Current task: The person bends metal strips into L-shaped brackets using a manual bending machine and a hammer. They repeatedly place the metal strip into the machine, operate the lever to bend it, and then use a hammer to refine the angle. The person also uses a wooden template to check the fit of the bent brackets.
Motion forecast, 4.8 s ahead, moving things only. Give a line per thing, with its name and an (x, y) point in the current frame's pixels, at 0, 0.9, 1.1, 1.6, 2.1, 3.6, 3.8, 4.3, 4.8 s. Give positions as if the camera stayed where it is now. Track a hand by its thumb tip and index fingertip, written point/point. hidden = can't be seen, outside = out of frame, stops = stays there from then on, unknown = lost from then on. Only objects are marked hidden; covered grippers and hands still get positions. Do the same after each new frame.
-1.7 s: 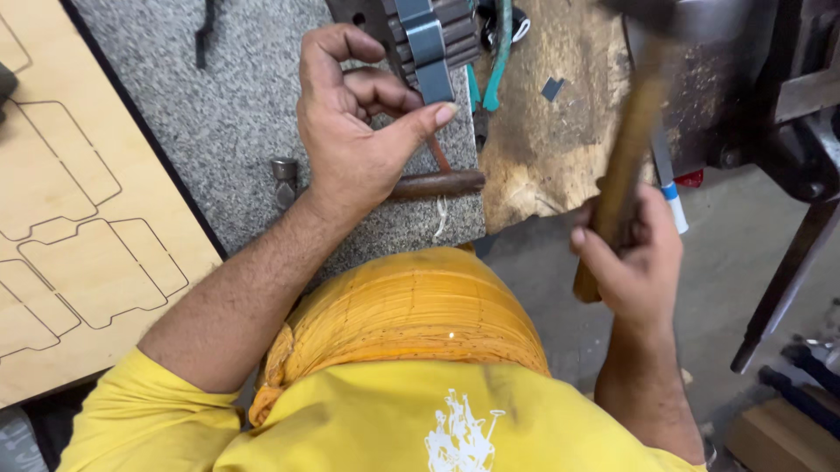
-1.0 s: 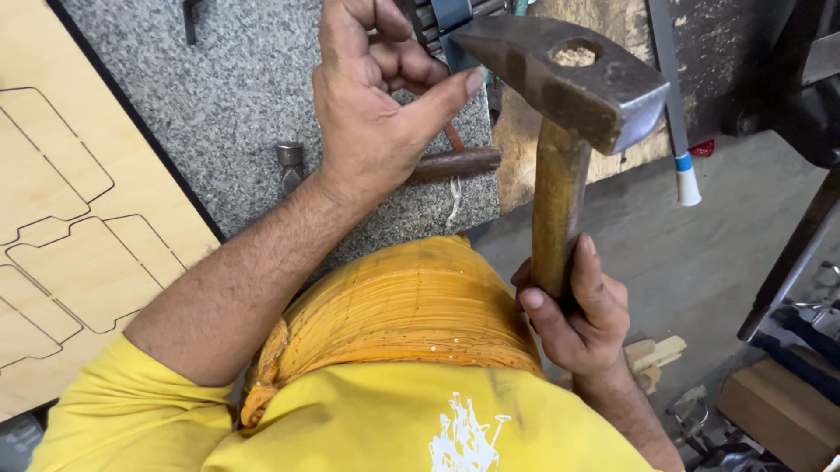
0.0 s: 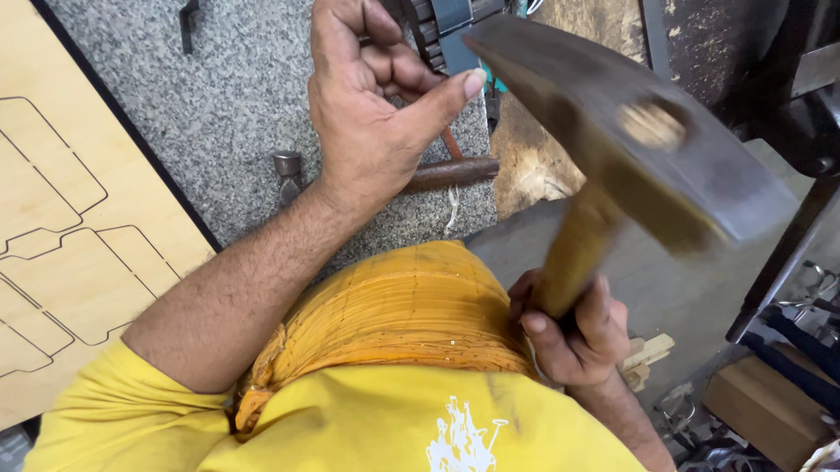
wooden-handled cross-peen hammer: (595, 212) (579, 171) (596, 187) (614, 225) (575, 159) (509, 130) stops
bent steel strip: (454, 24) (460, 34) (458, 22) (466, 28) (454, 17) (163, 254) (159, 262) stops
left hand: (465, 69)/(390, 37) (468, 74)/(396, 34) (468, 74)/(392, 34) (467, 74)/(395, 32) (469, 67)/(395, 20) (139, 282)/(91, 276) (123, 276)/(121, 280) (116, 285)/(115, 287) (131, 296)/(112, 290)
right hand: (527, 302)/(576, 252) (539, 298)/(577, 250) (544, 304)/(594, 252) (539, 306)/(603, 265) (540, 293)/(600, 244) (187, 251)/(146, 249) (199, 238)/(154, 251) (202, 226)/(160, 244) (204, 229)/(159, 243)

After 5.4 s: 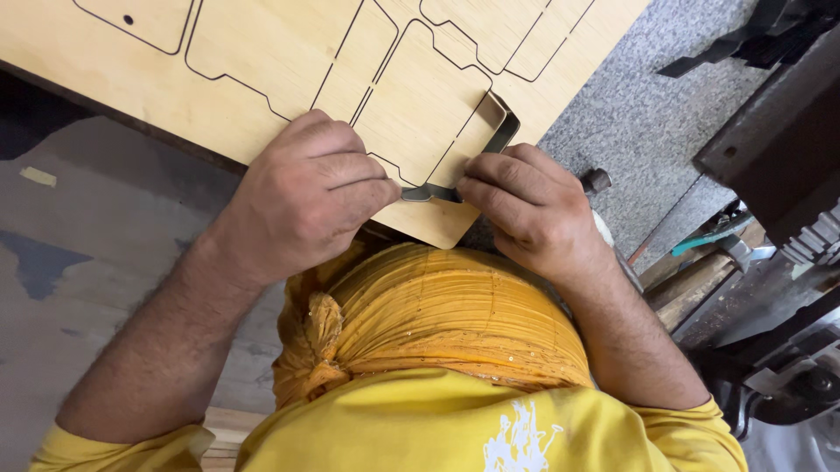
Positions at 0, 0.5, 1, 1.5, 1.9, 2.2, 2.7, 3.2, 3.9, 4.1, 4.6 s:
bent steel strip: (449, 194) (574, 251) (789, 323) (771, 274) (763, 252) (769, 254) (760, 259) (785, 300) (835, 383) (740, 380) (530, 213)
bending machine's steel lever: (725, 456) (725, 456) (725, 456) (593, 435) (589, 458) (577, 452) (562, 446) (557, 432) outside stops
left hand: (405, 186)/(406, 189) (496, 250)/(519, 227) (714, 325)/(733, 328) (772, 262)/(784, 268) (754, 243)/(767, 250) (760, 245)/(772, 253) (755, 249)/(768, 257) (770, 254)/(779, 265) (806, 353)/(824, 353) (702, 359)/(714, 357) (414, 196)/(420, 180)
right hand: (487, 212)/(464, 183) (590, 244)/(590, 238) (752, 406)/(779, 419) (578, 407)/(580, 421) (576, 426)/(575, 445) (568, 424)/(564, 437) (555, 420)/(551, 432) (552, 409)/(548, 415) (757, 408)/(812, 425) (734, 376)/(776, 375) (528, 221)/(527, 212)

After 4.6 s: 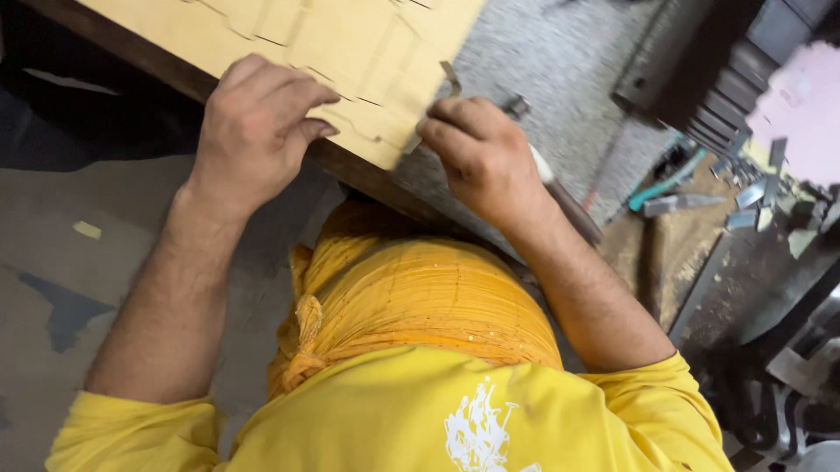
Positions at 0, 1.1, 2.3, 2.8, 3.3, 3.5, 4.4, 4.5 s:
bent steel strip: (427, 125) (377, 116) (376, 109) (570, 124) (735, 219) (737, 214) (728, 207) (729, 205)
bending machine's steel lever: (731, 450) (731, 450) (731, 450) (731, 450) (731, 450) (627, 437) (620, 442) (619, 436)
left hand: (329, 126)/(325, 103) (309, 100)/(314, 99) (314, 86)/(318, 90) (545, 182)/(552, 140) (702, 227)/(740, 212) (708, 215)/(746, 212) (707, 197)/(734, 200) (708, 198)/(732, 202)
right hand: (429, 136)/(420, 121) (416, 105)/(391, 89) (409, 114)/(390, 91) (531, 177)/(546, 165) (677, 377)/(709, 382) (596, 395)/(612, 416) (597, 404)/(599, 422) (596, 400)/(596, 416)

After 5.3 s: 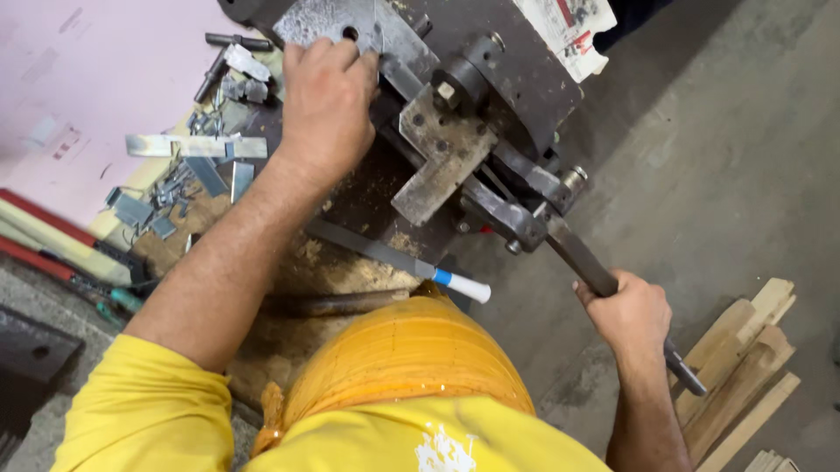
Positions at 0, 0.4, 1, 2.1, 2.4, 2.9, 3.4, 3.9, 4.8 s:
bent steel strip: (378, 72) (386, 100) (147, 394) (117, 429) (112, 433) (108, 436) (93, 435) (97, 452) (125, 452)
bending machine's steel lever: (619, 304) (583, 278) stops
left hand: (362, 88)/(373, 63) (385, 159)/(372, 113) (186, 411)/(145, 395) (102, 450)/(106, 450) (96, 451)/(104, 450) (94, 452)/(96, 453) (90, 452)/(86, 454) outside (171, 452)/(166, 427)
right hand: (575, 282)/(597, 282) (485, 243)/(506, 210) (188, 396)/(175, 399) (135, 404)/(108, 427) (129, 407)/(102, 430) (125, 411)/(100, 429) (117, 414)/(81, 430) (114, 422)/(86, 439) (153, 469)/outside

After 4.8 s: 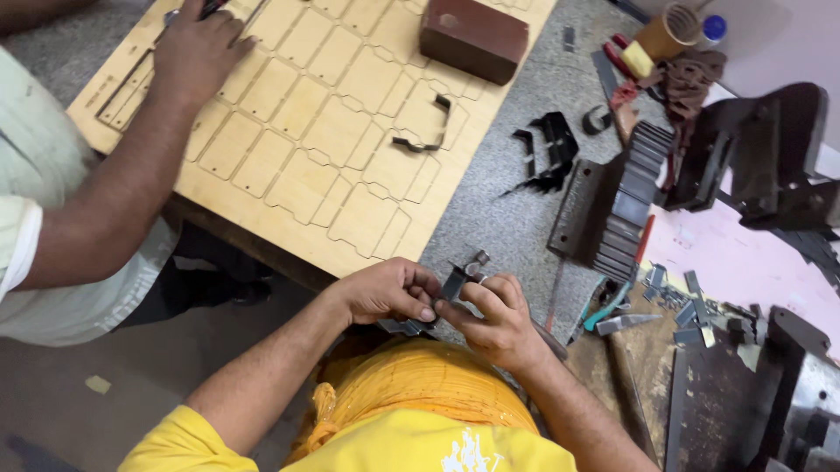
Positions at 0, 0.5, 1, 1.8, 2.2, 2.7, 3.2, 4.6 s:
wooden-handled cross-peen hammer: (625, 376) (625, 376) (625, 376) (625, 370) (600, 378) (706, 406) (664, 396) (671, 428)
bent steel strip: (450, 286) (464, 305) (503, 327) (564, 336) (598, 328) (601, 319) (607, 318) (604, 327)
left hand: (431, 313)/(442, 299) (459, 294)/(455, 287) (477, 312)/(490, 292) (571, 315)/(579, 298) (601, 308)/(611, 291) (600, 307)/(608, 288) (600, 306)/(611, 283) (604, 315)/(609, 292)
right hand: (463, 319)/(441, 303) (487, 354)/(486, 335) (534, 332)/(531, 337) (614, 379)/(639, 379) (589, 405)/(612, 409) (637, 449)/(661, 428) (614, 469)/(668, 438) (611, 471)/(676, 441)

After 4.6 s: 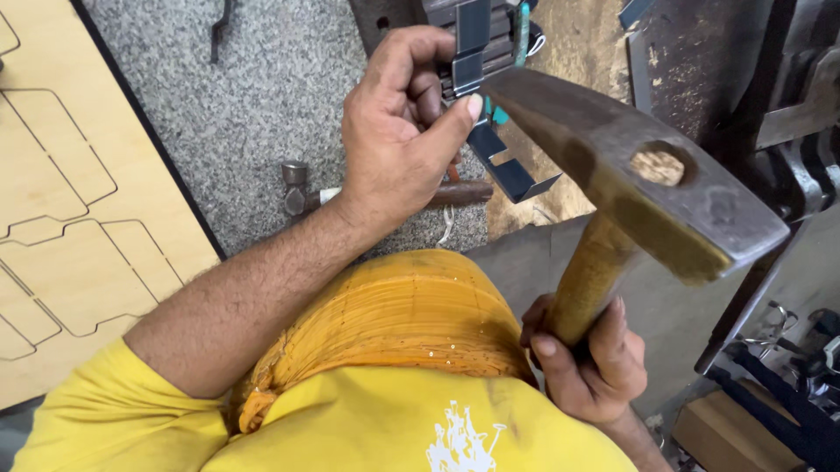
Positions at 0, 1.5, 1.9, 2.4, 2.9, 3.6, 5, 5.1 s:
wooden-handled cross-peen hammer: (606, 243) (602, 172) (553, 142) (349, 245) stops
bent steel strip: (478, 121) (459, 126) (156, 242) (56, 306) (75, 308) (88, 312) (55, 336) (54, 335)
left hand: (471, 100)/(452, 58) (452, 101)/(437, 48) (134, 238)/(93, 219) outside outside (4, 388)/outside (29, 331)/(28, 333) (30, 330)/(31, 332)
right hand: (539, 327)/(607, 278) (552, 306)/(613, 250) (541, 216)/(564, 182) (260, 256)/(235, 255) (129, 280)/(79, 269) (134, 281)/(97, 280) stops

